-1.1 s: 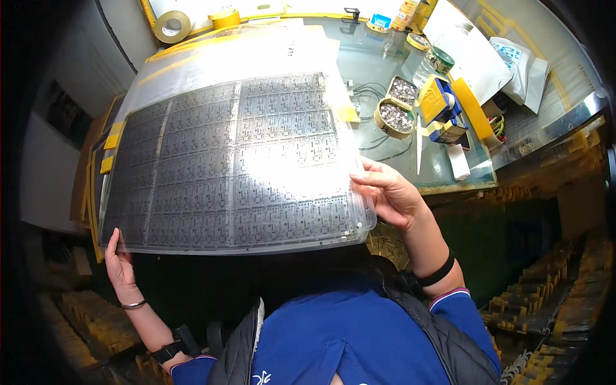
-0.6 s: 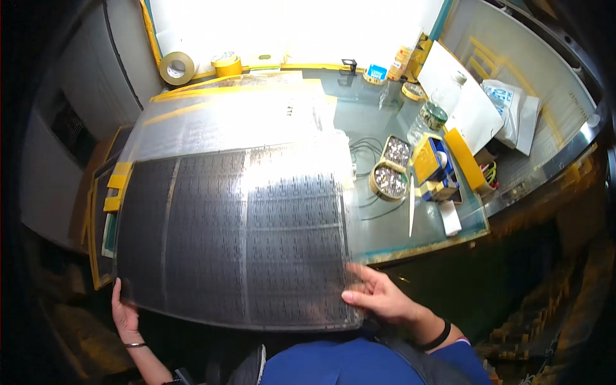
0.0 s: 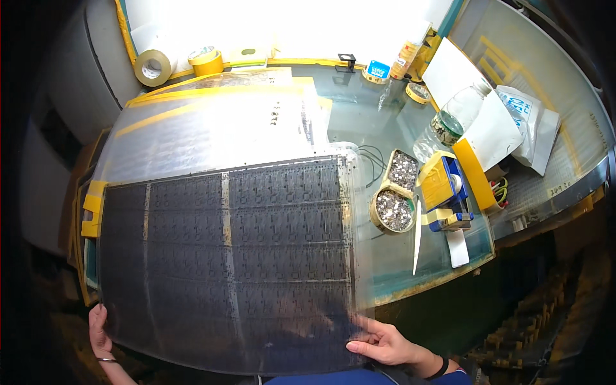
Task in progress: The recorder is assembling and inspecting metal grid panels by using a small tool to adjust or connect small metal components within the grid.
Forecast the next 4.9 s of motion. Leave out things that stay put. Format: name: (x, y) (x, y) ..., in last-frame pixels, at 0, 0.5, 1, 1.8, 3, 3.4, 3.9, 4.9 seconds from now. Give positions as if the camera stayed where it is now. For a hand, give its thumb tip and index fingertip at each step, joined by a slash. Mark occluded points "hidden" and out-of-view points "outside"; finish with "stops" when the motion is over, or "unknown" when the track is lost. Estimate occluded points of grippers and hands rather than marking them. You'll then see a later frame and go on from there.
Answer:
stack of dark grid-patterned film panels: (223, 268) (224, 265) (178, 260) (175, 243) (216, 195) (226, 184) stops
white-handled craft knife: (418, 237) (418, 237) (418, 237) (418, 237) (420, 224) (410, 214) (412, 265) (418, 263)
joined round and rectangular tins of metal pieces: (398, 193) (398, 193) (398, 193) (398, 193) (398, 193) (398, 193) (398, 193) (378, 173)
left hand: (102, 306)/(109, 303) (106, 304)/(113, 296) (96, 315)/(95, 312) (238, 356)/(248, 346) (261, 266)/(279, 265) (284, 308)/(297, 304) (372, 174)/(410, 176) (367, 190)/(349, 155)
right hand: (352, 347)/(345, 318) (353, 346)/(348, 323) (324, 304)/(311, 259) (263, 316)/(252, 300) (411, 229)/(415, 215) (408, 230)/(414, 208) (412, 262)/(405, 252) (402, 268)/(411, 256)

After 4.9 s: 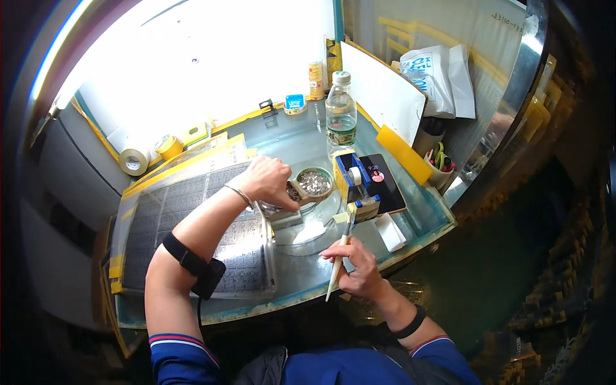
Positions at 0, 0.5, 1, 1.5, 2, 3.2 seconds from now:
transparent printed film sheet: hidden hidden (185, 256) (188, 256) (167, 255) (187, 257)
white-handled craft knife: (340, 256) (345, 252) (312, 281) (308, 289) (295, 267) (310, 311)
joined round and rectangular tins of metal pieces: (298, 193) (311, 197) stops
left hand: (292, 209)/(273, 186) (268, 273)/(259, 239) (242, 311)/(237, 300) (254, 312)/(252, 299) (187, 295)/(187, 286) (271, 315)/(262, 292)
right hand: (337, 265)/(328, 252) (333, 253)/(336, 243) (298, 271)/(296, 264) (292, 291)/(287, 285) (283, 265)/(279, 256) (295, 304)/(289, 300)

